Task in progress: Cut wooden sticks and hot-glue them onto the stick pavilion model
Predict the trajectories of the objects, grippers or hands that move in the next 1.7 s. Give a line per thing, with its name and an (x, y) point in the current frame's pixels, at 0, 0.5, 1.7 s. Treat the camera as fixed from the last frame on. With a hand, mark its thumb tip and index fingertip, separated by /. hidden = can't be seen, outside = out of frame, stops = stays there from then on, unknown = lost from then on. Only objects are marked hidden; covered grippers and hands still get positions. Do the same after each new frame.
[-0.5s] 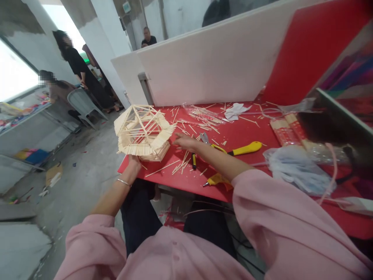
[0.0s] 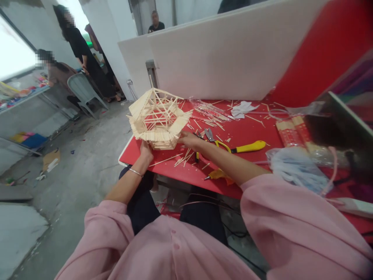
right hand: (173, 142)/(173, 135) (168, 161)/(167, 155) (168, 163)/(165, 158)

